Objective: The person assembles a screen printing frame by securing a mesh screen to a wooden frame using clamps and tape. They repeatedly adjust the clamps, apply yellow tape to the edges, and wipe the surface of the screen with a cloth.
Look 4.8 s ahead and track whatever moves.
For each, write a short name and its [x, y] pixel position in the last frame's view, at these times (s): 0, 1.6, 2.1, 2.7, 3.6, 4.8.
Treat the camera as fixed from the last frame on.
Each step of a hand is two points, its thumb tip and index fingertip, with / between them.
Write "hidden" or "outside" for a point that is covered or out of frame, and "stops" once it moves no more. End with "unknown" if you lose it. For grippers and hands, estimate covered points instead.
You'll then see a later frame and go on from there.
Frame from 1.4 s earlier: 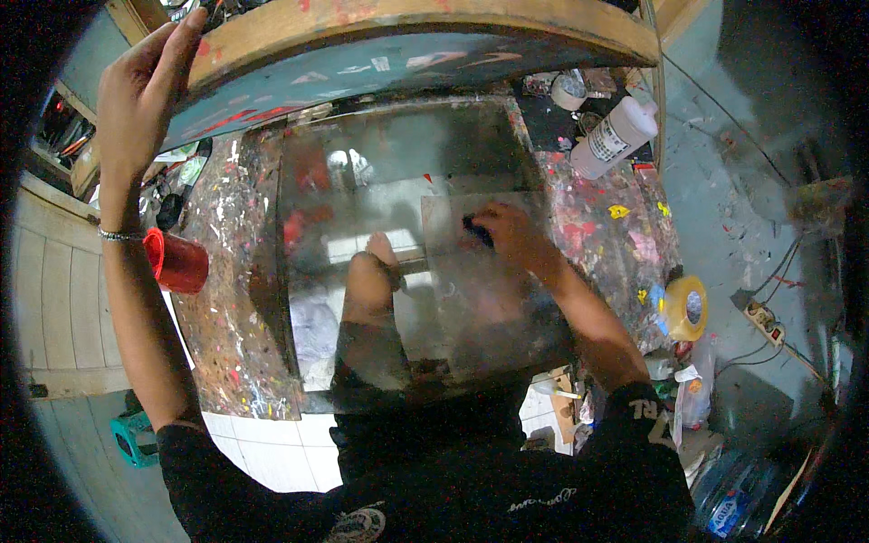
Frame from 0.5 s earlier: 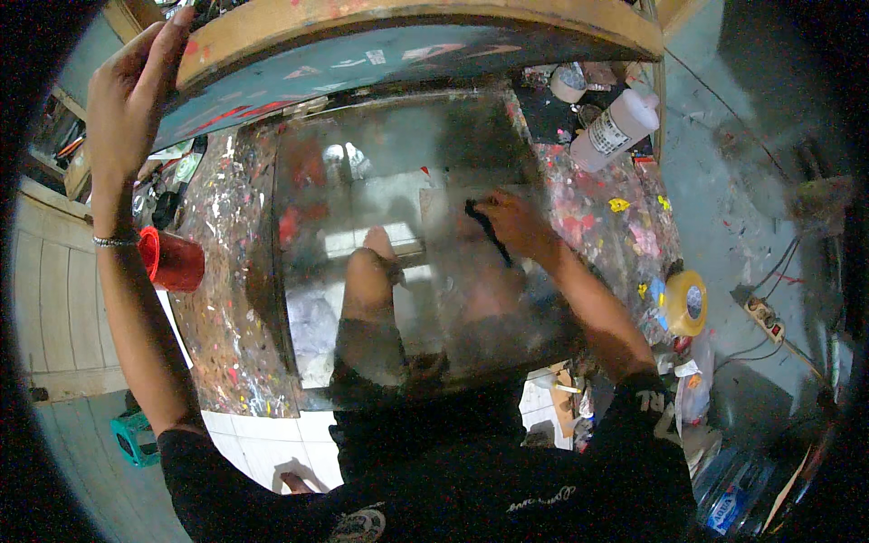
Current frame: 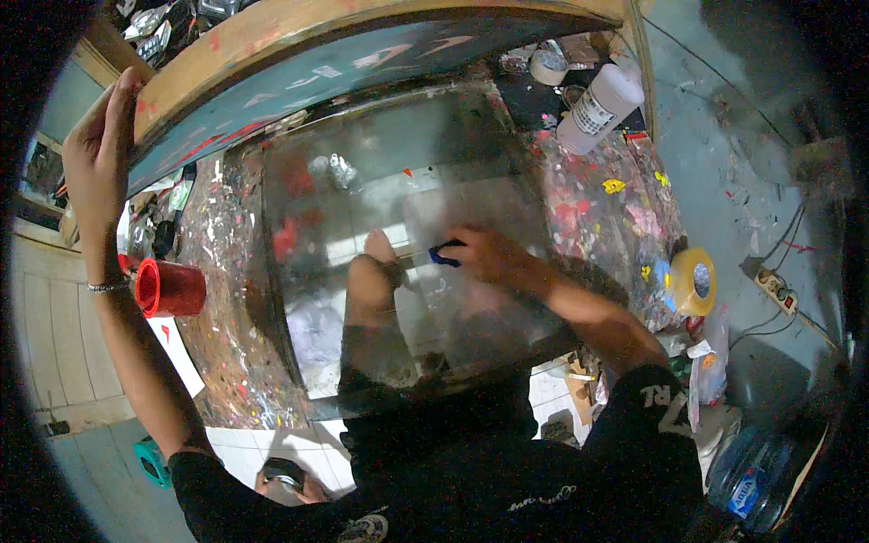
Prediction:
wooden screen printing frame with blue mesh: [333, 65] hidden [301, 69] [350, 68] [361, 146] [353, 212]
dark blue cloth scrap: [443, 254] [671, 223] stops
pink cloth scrap: [641, 221] [641, 221] [645, 211] [424, 236] [467, 206] [642, 188]
right hand: [457, 256]/[441, 239] [646, 228]/[638, 217] [657, 205]/[651, 197] [436, 291]/[434, 233] [461, 275]/[462, 232] [679, 248]/[685, 252]

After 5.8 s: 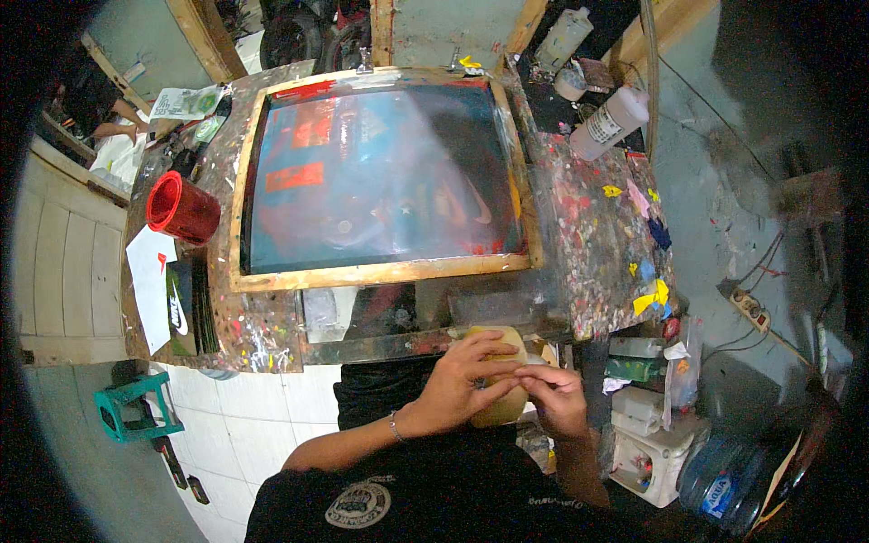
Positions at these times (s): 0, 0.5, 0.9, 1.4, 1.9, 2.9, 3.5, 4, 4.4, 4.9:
yellowish packing tape roll: [497, 377] [509, 384] [525, 407] [582, 416] [604, 324] [647, 289] stops
clear tape strip: hidden hidden [472, 190] [280, 493] [192, 455] [341, 376] [435, 191] [437, 199] stops
left hand: [512, 390]/[521, 362] [515, 376]/[522, 368] [479, 37]/[482, 33] unknown
right hand: [524, 381]/[518, 373] [475, 436]/[541, 366] [506, 406]/[517, 362] [493, 396]/[488, 378] [591, 352]/[591, 356] [589, 385]/[589, 347] [473, 323]/[457, 292] [481, 333]/[458, 292] stops

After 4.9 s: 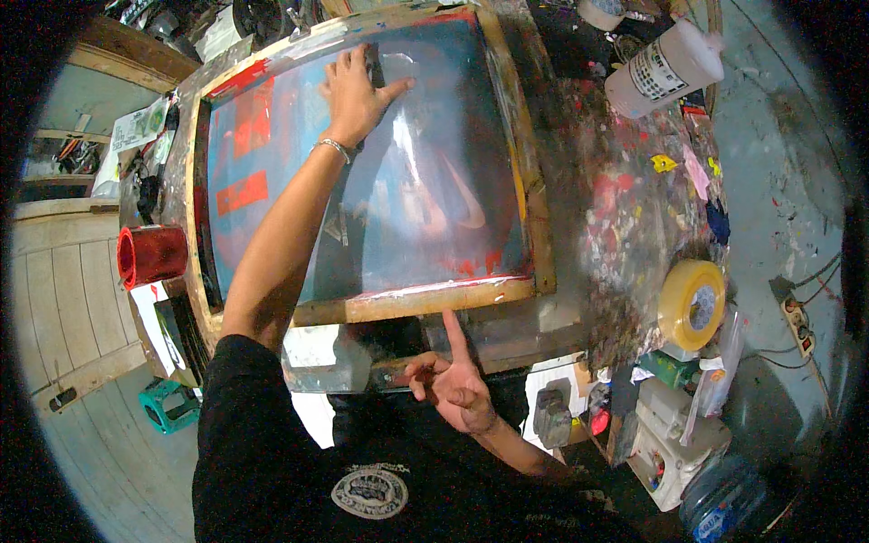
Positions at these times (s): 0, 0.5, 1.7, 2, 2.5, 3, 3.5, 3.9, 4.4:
yellowish packing tape roll: [693, 304] [693, 304] [693, 304] [693, 304] [693, 304] [690, 295] [704, 331] [518, 430] [484, 427]
clear tape strip: [415, 183] [421, 188] [420, 172] [406, 158] stops
left hand: [414, 84]/[370, 47] [445, 188]/[397, 110] [457, 263]/[441, 170] [452, 311]/[457, 248] [431, 243]/[437, 191] [416, 84]/[401, 50] [590, 406]/[612, 351] [516, 458]/[541, 433] [485, 437]/[498, 420]
right hand: [451, 397]/[444, 312] [447, 400]/[443, 308] [418, 392]/[411, 333] [456, 389]/[443, 350] [619, 349]/[633, 332] [664, 264]/[673, 263] [720, 328]/[722, 311] [541, 444]/[540, 428] [498, 443]/[490, 428]

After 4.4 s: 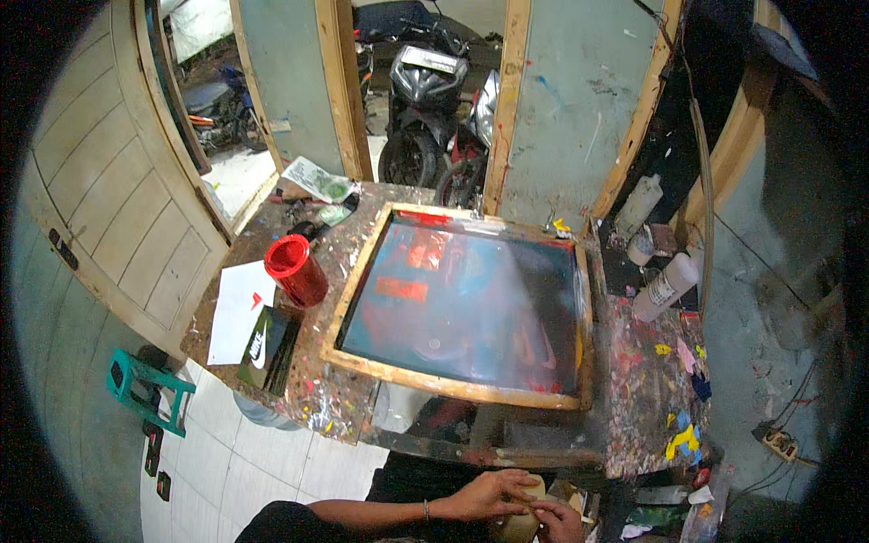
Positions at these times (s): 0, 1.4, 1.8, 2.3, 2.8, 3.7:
yellowish packing tape roll: [521, 506] [570, 498] [593, 506] [677, 433] [671, 429] [671, 429]
clear tape strip: hidden [426, 503] [350, 511] [319, 493] [317, 476] [509, 319]
left hand: [523, 512]/[535, 500] [237, 256]/[251, 243] [136, 270]/[142, 263] [284, 254]/[284, 261] [305, 241]/[300, 237] [496, 249]/[490, 235]
right hand: [539, 508]/[530, 502] [553, 529]/[546, 512] [520, 479]/[511, 470] [650, 434]/[662, 422] [631, 462]/[661, 426] [508, 442]/[510, 408]

